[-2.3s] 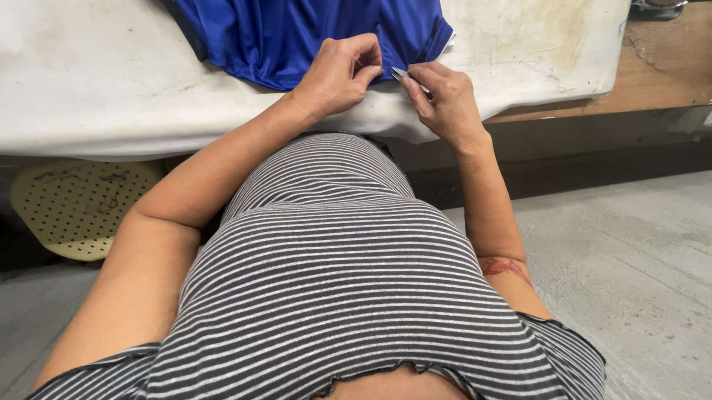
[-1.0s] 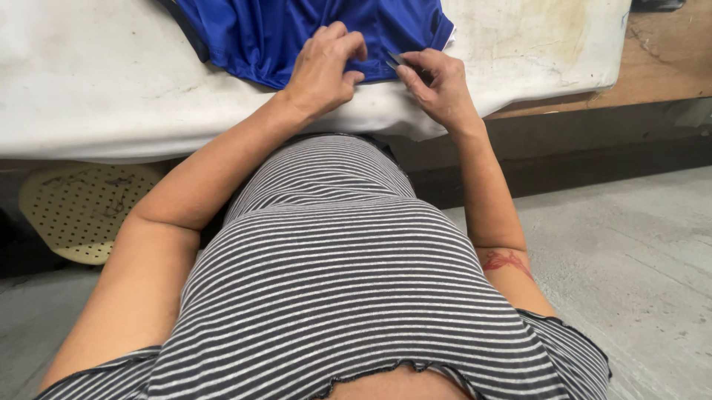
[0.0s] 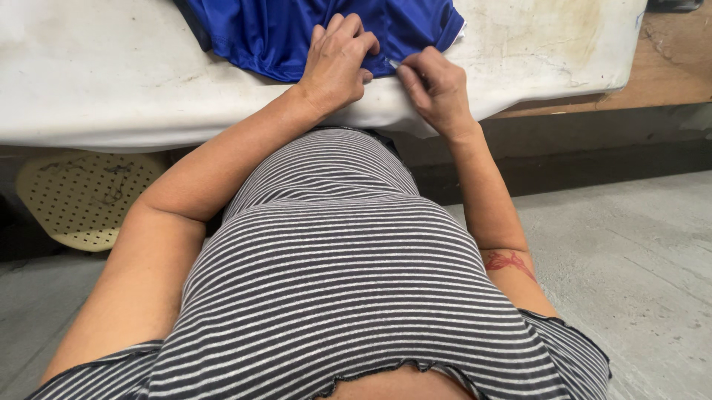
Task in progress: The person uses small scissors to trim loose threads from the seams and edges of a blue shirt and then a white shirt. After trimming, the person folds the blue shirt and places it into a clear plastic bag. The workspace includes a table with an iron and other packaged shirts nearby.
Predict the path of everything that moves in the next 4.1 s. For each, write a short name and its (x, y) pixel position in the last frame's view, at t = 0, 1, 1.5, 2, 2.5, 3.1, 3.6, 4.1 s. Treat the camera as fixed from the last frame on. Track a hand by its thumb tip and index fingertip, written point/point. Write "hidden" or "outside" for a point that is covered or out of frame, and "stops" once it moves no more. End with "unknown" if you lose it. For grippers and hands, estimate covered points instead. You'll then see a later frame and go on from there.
blue shirt with yellow-trimmed sleeves: (311, 28) outside outside outside outside outside outside outside
small thread scissors: (405, 70) (310, 54) outside outside outside outside (261, 22) outside
left hand: (370, 77)/(373, 56) (202, 47)/outside unknown
right hand: (402, 68)/(406, 67) (311, 75)/(304, 25) unknown

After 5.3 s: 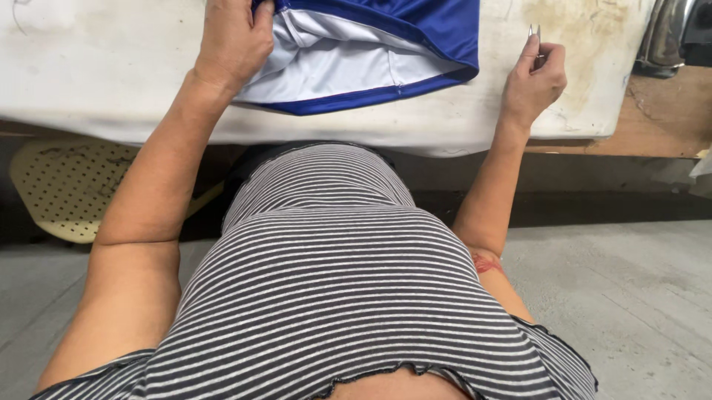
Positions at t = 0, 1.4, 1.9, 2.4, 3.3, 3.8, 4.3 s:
blue shirt with yellow-trimmed sleeves: (373, 44) hidden hidden outside outside outside outside

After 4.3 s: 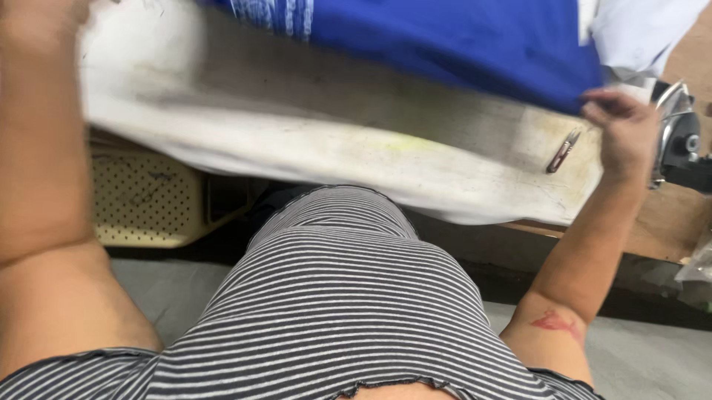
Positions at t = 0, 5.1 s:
blue shirt with yellow-trimmed sleeves: (434, 39) (362, 81)
left hand: (185, 20)/(172, 3) (221, 61)/(246, 43)
right hand: (586, 115)/(591, 96) (508, 69)/(517, 54)

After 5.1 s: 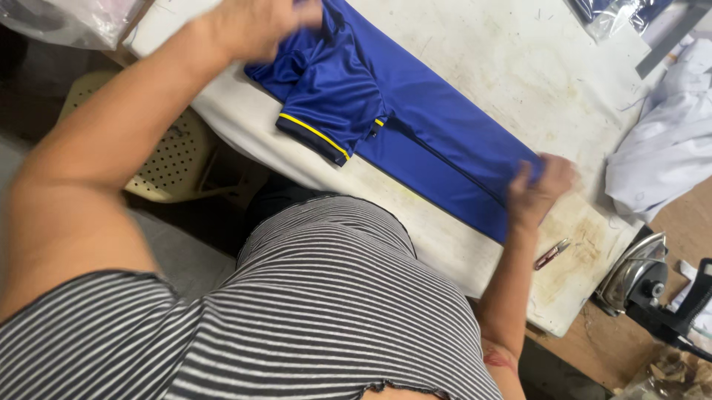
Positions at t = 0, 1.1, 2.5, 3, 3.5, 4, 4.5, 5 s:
blue shirt with yellow-trimmed sleeves: (395, 122) (397, 128) (395, 129) (379, 118) (383, 123) (372, 110) (355, 95) (357, 93)
left hand: (284, 53)/(313, 49) (294, 44)/(283, 27) unknown
right hand: (517, 165)/(528, 156) (521, 209)/(525, 191) (553, 179)/(559, 190) (519, 207)/(540, 221) (510, 212)/(528, 228) (416, 148)/(439, 145) (469, 114)/(479, 116) (493, 118)/(503, 133)

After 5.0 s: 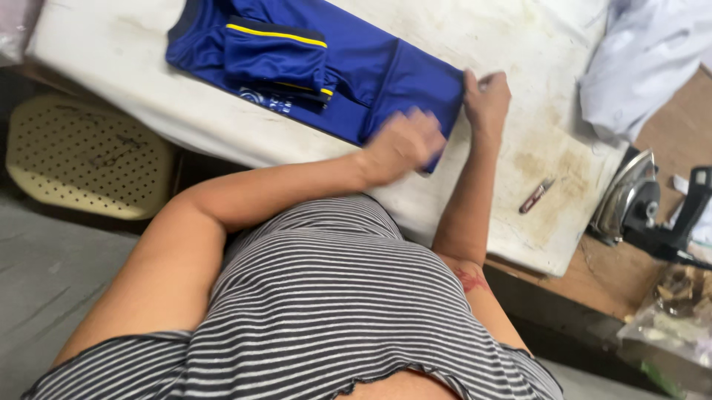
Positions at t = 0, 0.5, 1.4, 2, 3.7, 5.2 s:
blue shirt with yellow-trimmed sleeves: (323, 72) (340, 55) (302, 3) (347, 57) (397, 96) (413, 82)
left hand: (422, 146)/(429, 137) (448, 141)/(451, 132) outside (278, 74)/(274, 73) (369, 37)/(376, 22) outside
right hand: (464, 69)/(477, 82) (474, 58)/(475, 38) outside (399, 109)/(402, 113) (444, 141)/(449, 148) unknown

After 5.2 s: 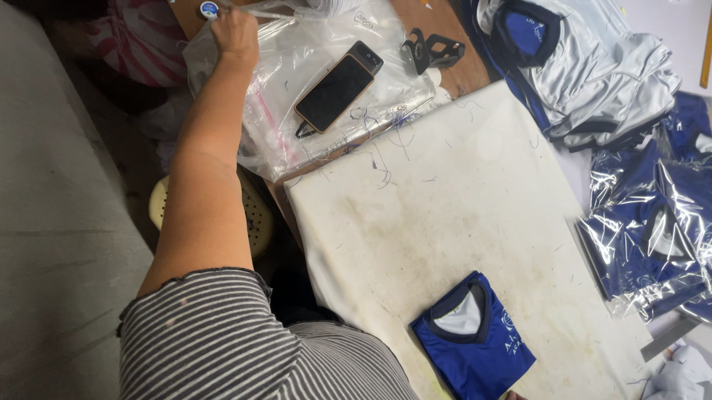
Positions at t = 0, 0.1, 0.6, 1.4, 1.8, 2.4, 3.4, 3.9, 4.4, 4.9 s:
blue shirt with yellow-trimmed sleeves: (473, 339) (473, 339) (473, 339) (465, 350) (472, 394) (472, 394) (473, 376) (481, 339) (489, 335) (499, 271)
clear plastic bag: (295, 50) (301, 62) (331, 121) (378, 214) (387, 220) (443, 241) (466, 244) (495, 255) (503, 257) (488, 212)

